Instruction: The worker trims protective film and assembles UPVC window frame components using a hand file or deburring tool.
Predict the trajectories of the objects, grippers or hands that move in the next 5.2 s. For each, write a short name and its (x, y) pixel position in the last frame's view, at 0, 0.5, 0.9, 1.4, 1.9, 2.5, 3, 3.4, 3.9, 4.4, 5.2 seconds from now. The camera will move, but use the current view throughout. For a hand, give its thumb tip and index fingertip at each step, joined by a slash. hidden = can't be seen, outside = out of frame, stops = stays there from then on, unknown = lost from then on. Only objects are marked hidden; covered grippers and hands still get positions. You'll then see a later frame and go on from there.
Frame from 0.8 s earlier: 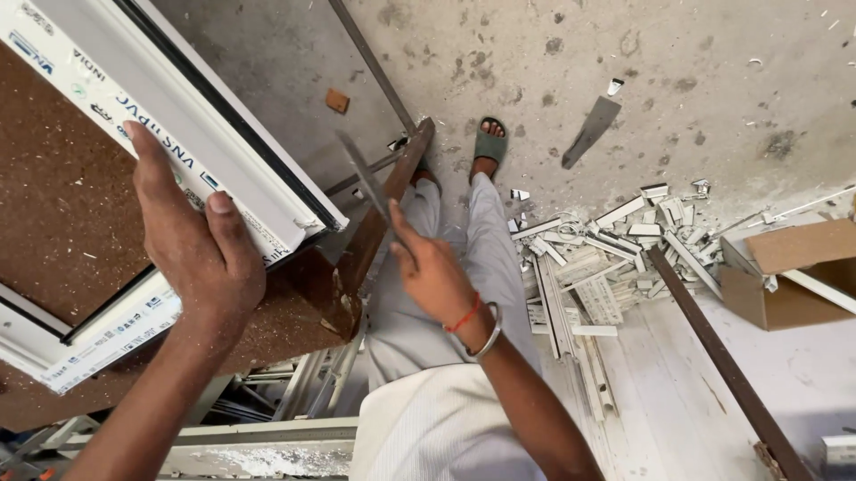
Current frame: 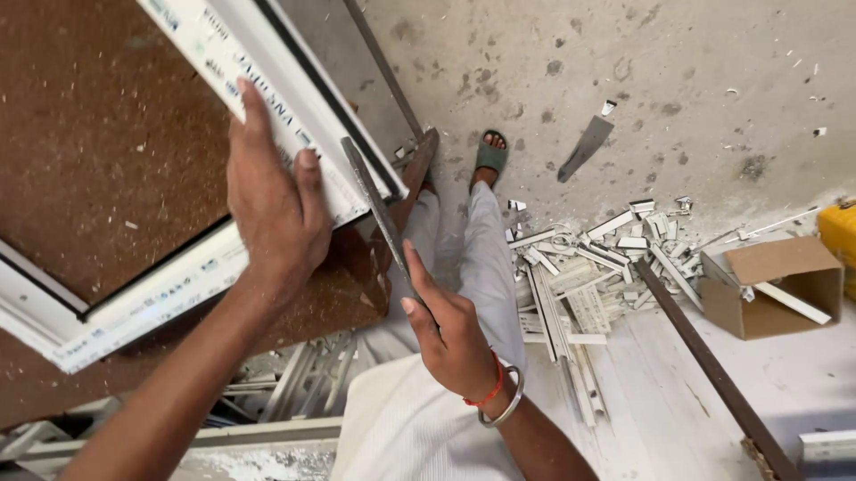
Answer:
white UPVC window frame: (201, 274) (155, 283) (147, 272) (190, 261) (191, 267) (189, 311) (151, 318) (205, 263) (307, 265) (343, 321) (395, 325)
flat metal hand file: (385, 223) (380, 238) (382, 237) (355, 168) (384, 242) (448, 313) (430, 278) (416, 333) (478, 261) (483, 289) (506, 156)
left hand: (299, 166)/(235, 106) (285, 143)/(221, 86) (282, 148)/(216, 83) (298, 151)/(238, 95) (293, 142)/(239, 84) (294, 165)/(233, 102) (317, 228)/(237, 139) (171, 323)/(127, 280) (279, 324)/(240, 314) (483, 306)/(489, 257) (465, 180)/(481, 135)
right hand: (412, 301)/(417, 243) (403, 306)/(400, 248) (409, 309)/(396, 240) (402, 269)/(392, 202) (415, 304)/(408, 233) (491, 358)/(474, 313) (411, 342)/(432, 293) (397, 372)/(421, 323) (459, 301)/(477, 261) (434, 382)/(491, 318) (495, 177)/(518, 142)

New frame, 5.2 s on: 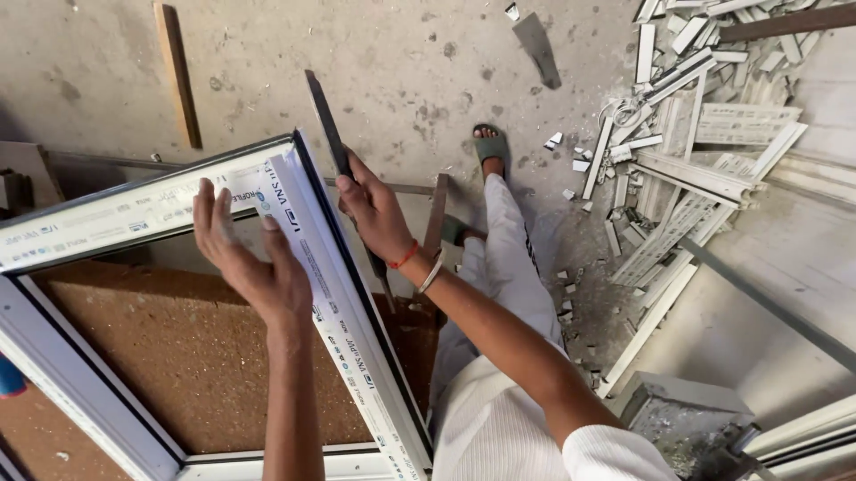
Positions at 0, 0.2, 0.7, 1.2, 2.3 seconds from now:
white UPVC window frame: (345, 321) (340, 309) (326, 295) (317, 292) (320, 315)
flat metal hand file: (341, 160) (330, 186) (303, 131) (305, 118) (289, 213)
left hand: (261, 212)/(230, 188) (280, 206)/(229, 179) (271, 204)/(225, 175) (270, 205)/(225, 175) (242, 229)/(225, 191)
right hand: (344, 178)/(344, 144) (331, 186)/(325, 155) (325, 165)/(317, 134) (320, 145)/(315, 115) (307, 251)/(295, 207)

